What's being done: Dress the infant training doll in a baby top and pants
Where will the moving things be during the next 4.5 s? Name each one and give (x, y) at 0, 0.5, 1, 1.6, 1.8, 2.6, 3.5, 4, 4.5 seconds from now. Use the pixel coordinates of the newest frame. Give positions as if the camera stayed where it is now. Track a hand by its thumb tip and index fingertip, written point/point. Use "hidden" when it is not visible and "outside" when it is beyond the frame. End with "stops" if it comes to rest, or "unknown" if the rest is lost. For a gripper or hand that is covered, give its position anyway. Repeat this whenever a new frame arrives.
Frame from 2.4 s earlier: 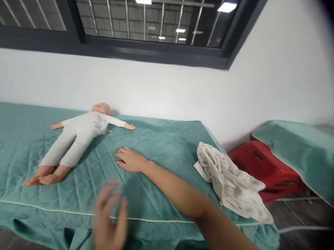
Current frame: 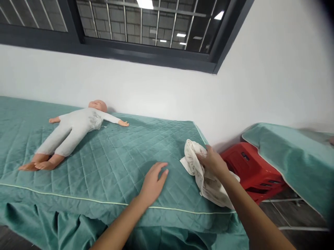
cream patterned baby top: (211, 186) (151, 176) (133, 169) (132, 164) (134, 164) (139, 164) stops
cream patterned baby pants: (195, 156) (147, 153) (140, 149) (160, 146) (179, 143) (200, 155) (208, 160) (204, 160) (214, 169)
left hand: (167, 170)/(170, 165) (142, 152)/(137, 143) (122, 144)/(123, 143) (117, 142)/(120, 142) (117, 142)/(120, 142) (118, 143)/(119, 143) stops
right hand: (197, 152)/(204, 147) (150, 145)/(146, 141) (142, 142)/(139, 135) (159, 145)/(162, 142) (175, 142)/(177, 137) (200, 153)/(204, 152) (204, 159)/(209, 155) (201, 162)/(207, 150) (178, 180)/(179, 164)

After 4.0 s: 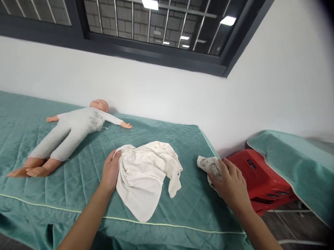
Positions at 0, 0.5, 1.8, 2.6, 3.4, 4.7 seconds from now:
cream patterned baby top: (145, 175) (145, 175) (161, 160) (151, 167) (156, 147) (154, 152)
cream patterned baby pants: (211, 168) (221, 177) stops
left hand: (122, 150)/(125, 150) (123, 150)/(124, 149) (122, 127)/(121, 124) (143, 152)/(140, 142) (151, 136)/(148, 125) (149, 136)/(147, 131)
right hand: (210, 172)/(217, 159) (186, 192)/(185, 173) (202, 133)/(198, 133) (160, 153)/(167, 146) (164, 139)/(173, 132) (162, 140)/(169, 136)

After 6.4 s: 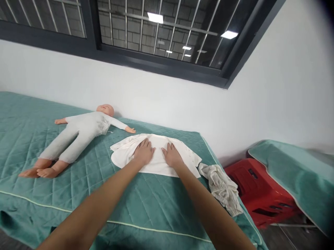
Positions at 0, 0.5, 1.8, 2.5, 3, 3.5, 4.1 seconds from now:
cream patterned baby top: (158, 154) (151, 154) (162, 153) (162, 152) (163, 154) stops
left hand: (154, 148)/(151, 142) (125, 150)/(127, 145) (113, 135)/(110, 133) (112, 137)/(115, 134) (130, 156)/(127, 151) (141, 165)/(144, 161) (152, 166)/(150, 167)
right hand: (162, 150)/(166, 144) (156, 166)/(159, 154) (151, 142)/(146, 139) (148, 144)/(142, 144) (154, 142)/(151, 143) (154, 139)/(154, 140) (155, 139)/(156, 139)

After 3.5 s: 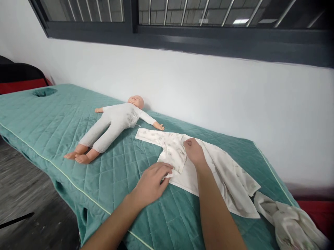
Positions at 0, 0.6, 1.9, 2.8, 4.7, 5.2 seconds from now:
cream patterned baby top: (199, 167) (200, 169) (199, 164) (199, 165) (196, 160) (196, 160)
left hand: (169, 176)/(173, 173) (182, 181)/(179, 180) (163, 163)/(163, 153) (154, 163)/(160, 154) (122, 133)/(122, 125) (107, 111)/(110, 117)
right hand: (185, 143)/(185, 143) (187, 142)/(188, 143) (172, 145)/(171, 137) (172, 143)/(175, 134) (166, 146)/(167, 136) unknown

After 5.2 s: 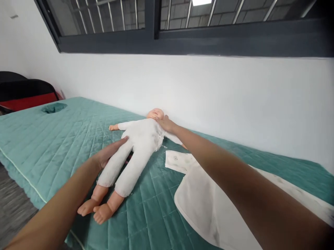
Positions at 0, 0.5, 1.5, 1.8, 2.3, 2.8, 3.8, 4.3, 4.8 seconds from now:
infant training doll: (141, 137) (195, 158) (257, 210) (264, 211) (298, 229) (306, 237) (304, 224) (310, 234) (329, 248)
cream patterned baby top: (211, 201) (211, 201) (210, 208) (213, 208) (221, 209) (224, 213) (235, 224) (262, 198) (273, 200)
left hand: (128, 135)/(130, 140) (193, 161)/(191, 162) (216, 178)/(212, 171) (210, 171)/(209, 172) (200, 166)/(198, 164) (218, 173)/(216, 173) (248, 174)/(241, 179) (272, 171)/(265, 171) outside/(325, 241)

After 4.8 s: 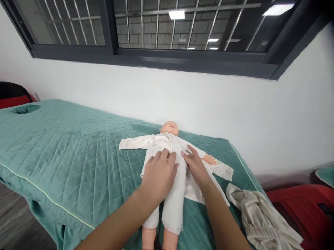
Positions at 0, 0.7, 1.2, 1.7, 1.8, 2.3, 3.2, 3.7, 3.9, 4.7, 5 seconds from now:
infant training doll: (170, 158) (170, 158) (170, 158) (170, 158) (170, 158) (170, 158) (166, 158) (164, 157) (164, 158) (164, 162) (164, 162)
cream patterned baby top: (162, 146) (163, 147) (161, 156) (161, 149) (161, 149) (192, 177) (191, 169) (191, 167) (191, 166) (165, 161) (165, 159)
left hand: (175, 164)/(175, 158) (165, 155)/(167, 155) (179, 138)/(179, 137) (202, 159)/(204, 157) (202, 160)/(205, 157) (195, 153)/(200, 148) (196, 159)/(197, 155) (196, 159)/(196, 155) unknown
right hand: (183, 152)/(186, 145) (182, 153)/(184, 146) (182, 153)/(182, 146) (177, 160)/(173, 152) (178, 160)/(174, 153) (206, 164)/(203, 165) (231, 151)/(233, 158) unknown

